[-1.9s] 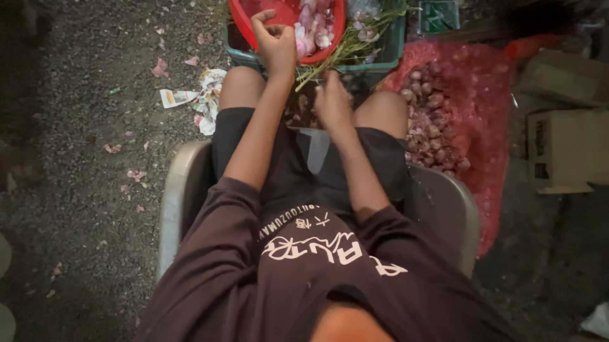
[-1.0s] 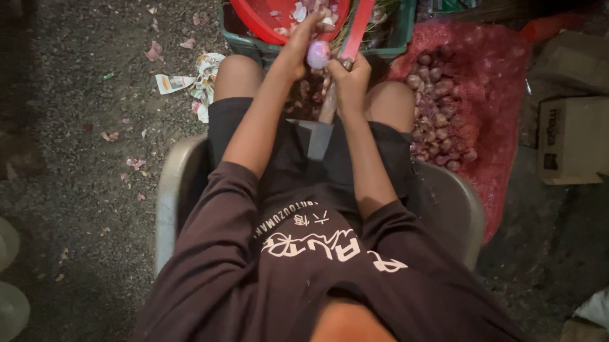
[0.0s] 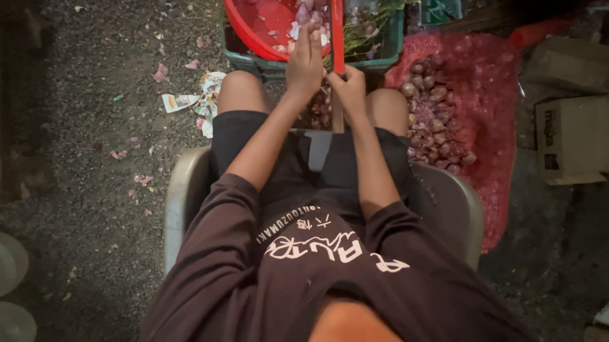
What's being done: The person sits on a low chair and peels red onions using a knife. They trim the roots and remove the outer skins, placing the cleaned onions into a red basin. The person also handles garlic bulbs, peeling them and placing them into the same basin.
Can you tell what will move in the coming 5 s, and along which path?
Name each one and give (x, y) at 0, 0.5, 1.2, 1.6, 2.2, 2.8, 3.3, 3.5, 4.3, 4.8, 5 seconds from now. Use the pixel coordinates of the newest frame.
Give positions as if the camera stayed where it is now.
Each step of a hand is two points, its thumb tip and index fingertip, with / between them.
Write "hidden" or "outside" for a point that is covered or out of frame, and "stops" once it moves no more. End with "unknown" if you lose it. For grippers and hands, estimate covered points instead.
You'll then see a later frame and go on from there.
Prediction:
long red knife with wooden handle: (339, 63) (349, 59) (352, 57) (344, 58) (302, 57) (340, 52) (302, 63) (299, 62) (310, 58) (303, 68) (303, 67)
small pale purple onion: (317, 67) (316, 70) (313, 48) (321, 60) (310, 53) (299, 46) hidden hidden hidden hidden hidden
left hand: (315, 34)/(316, 24) (302, 29)/(313, 32) (296, 30)/(309, 26) (309, 32)/(325, 53) (284, 25)/(288, 35) (284, 23)/(285, 31) (285, 30)/(285, 23) (280, 32)/(285, 27) (287, 26)/(279, 22) (286, 24)/(277, 22) (285, 29)/(270, 20)
right hand: (329, 73)/(327, 77) (334, 74)/(334, 72) (334, 61)/(336, 57) (327, 60)/(331, 56) (307, 88)/(313, 64) (333, 74)/(340, 58) (308, 90)/(313, 64) (307, 89)/(312, 61) (316, 88)/(320, 63) (311, 95)/(311, 68) (312, 91)/(312, 65)

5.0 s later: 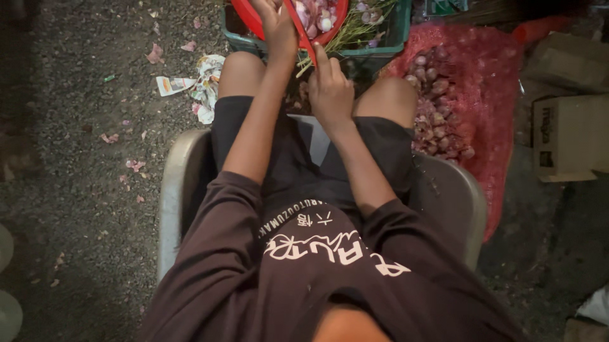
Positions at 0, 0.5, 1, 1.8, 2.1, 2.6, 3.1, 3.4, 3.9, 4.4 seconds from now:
long red knife with wooden handle: (307, 45) (356, 49) (346, 48) (368, 47) (378, 47) (411, 52) (336, 53) (319, 54) (308, 56) (312, 56)
small pale purple onion: hidden (316, 35) (326, 44) (326, 56) (307, 41) (294, 33) (304, 32) (299, 31) (293, 31) (290, 28)
left hand: (289, 1)/outside (308, 11)/(299, 4) (323, 21)/(314, 15) (336, 32)/(332, 37) (306, 16)/(324, 23) (283, 6)/(306, 18) (291, 15)/(311, 24) (286, 13)/(305, 22) (276, 15)/(299, 18) (269, 14)/(296, 21)
right hand: (316, 72)/(318, 43) (328, 52)/(342, 38) (332, 51)/(343, 38) (350, 52)/(356, 42) (360, 55)/(365, 43) (388, 45)/(388, 49) (319, 57)/(325, 49) (309, 62)/(314, 55) (300, 69)/(305, 56) (306, 69)/(308, 61)

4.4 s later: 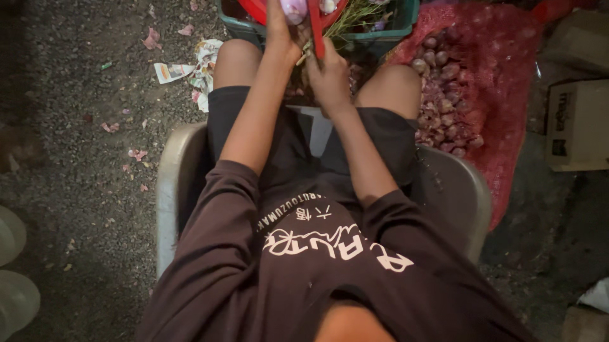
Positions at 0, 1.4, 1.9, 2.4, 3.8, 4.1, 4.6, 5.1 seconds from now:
long red knife with wooden handle: (318, 40) (370, 40) (371, 34) (376, 28) (388, 4) (355, 20) (354, 31) (354, 2)
large pinkish red onion: hidden hidden hidden hidden (336, 3) (329, 28) (330, 40) (343, 44)
left hand: outside (275, 3)/(284, 4) outside outside outside (313, 1)/(319, 11) (309, 12)/outside (322, 5)/outside
right hand: (311, 55)/(313, 46) (358, 48)/(362, 48) (355, 45)/(356, 42) (357, 43)/(361, 37) (357, 32)/(368, 12) (325, 63)/(341, 28) (317, 75)/(340, 41) (333, 67)/(345, 29)

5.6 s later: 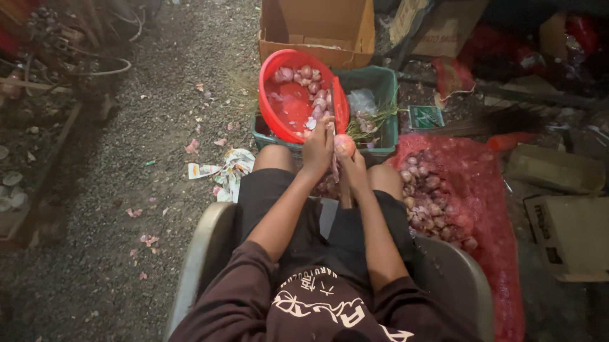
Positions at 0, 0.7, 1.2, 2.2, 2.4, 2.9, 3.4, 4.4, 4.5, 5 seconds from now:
long red knife with wooden handle: (340, 128) (354, 126) (359, 132) (342, 135) (339, 133) (328, 141) (318, 154) (314, 161) (314, 163) (317, 169)
large pinkish red onion: (344, 145) (339, 149) (332, 135) (324, 145) (322, 146) (314, 146) (299, 135) (298, 141) (298, 141) (305, 150)
left hand: (331, 126)/(331, 117) (336, 138)/(331, 129) (323, 128)/(326, 124) (317, 130)/(327, 128) (312, 129)/(321, 133) (305, 127)/(312, 131) (283, 119)/(299, 120) (284, 119)/(296, 121) (286, 121)/(298, 123) (307, 132)/(306, 137)
right hand: (341, 150)/(339, 143) (331, 154)/(353, 133) (341, 148)/(350, 137) (327, 158)/(336, 143) (326, 159)/(334, 143) (323, 167)/(328, 146) (317, 175)/(316, 158) (319, 184)/(322, 181) (317, 184)/(319, 180) (315, 184)/(313, 181)

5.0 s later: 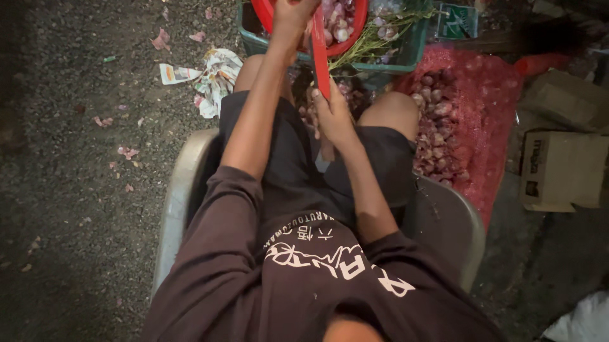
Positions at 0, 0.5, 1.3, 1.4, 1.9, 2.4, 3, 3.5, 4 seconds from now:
long red knife with wooden handle: (322, 68) (324, 68) (332, 76) (328, 75) (329, 81) (328, 85) (329, 83) (337, 93) (322, 58)
large pinkish red onion: (307, 28) (312, 32) (314, 48) (312, 47) (311, 55) (319, 60) (321, 61) (331, 68) (332, 84)
left hand: outside/(312, 7) (301, 9)/(315, 15) (302, 21)/(316, 35) (295, 20)/(314, 32) (309, 26)/(324, 45) (323, 41)/(333, 58) (314, 40)/(323, 57) (312, 44)/(327, 59) (315, 38)/(319, 39)
right hand: (315, 90)/(313, 84) (315, 84)/(313, 74) (324, 82)/(320, 85) (321, 87)/(316, 81) (322, 89)/(319, 88) (319, 91)/(315, 90) (320, 90)/(316, 86) (348, 71)/(322, 72) (332, 87)/(329, 90)

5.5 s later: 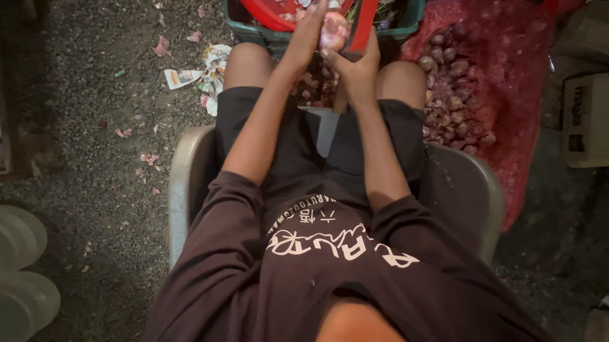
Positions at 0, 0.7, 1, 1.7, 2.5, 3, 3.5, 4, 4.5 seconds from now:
long red knife with wooden handle: (361, 38) (325, 56) (320, 59) (323, 63) (323, 69) (319, 74) (323, 59) (353, 50) (366, 44)
large pinkish red onion: (334, 30) (298, 23) (294, 20) (315, 37) (325, 39) (329, 46) (334, 38) (334, 40) (334, 50)
left hand: (321, 7)/(334, 2) outside outside/(302, 5) (314, 15)/(315, 20) (319, 18)/(320, 28) (332, 22)/(330, 23) (301, 11)/(320, 16) (314, 15)/(320, 10) (327, 21)/(321, 9)
right hand: (327, 50)/(347, 22) (323, 78)/(321, 72) (316, 83)/(317, 78) (314, 70)/(313, 52) (313, 71)/(308, 59) (311, 78)/(308, 64) (321, 71)/(312, 73) (335, 44)/(336, 48) (343, 42)/(345, 28)

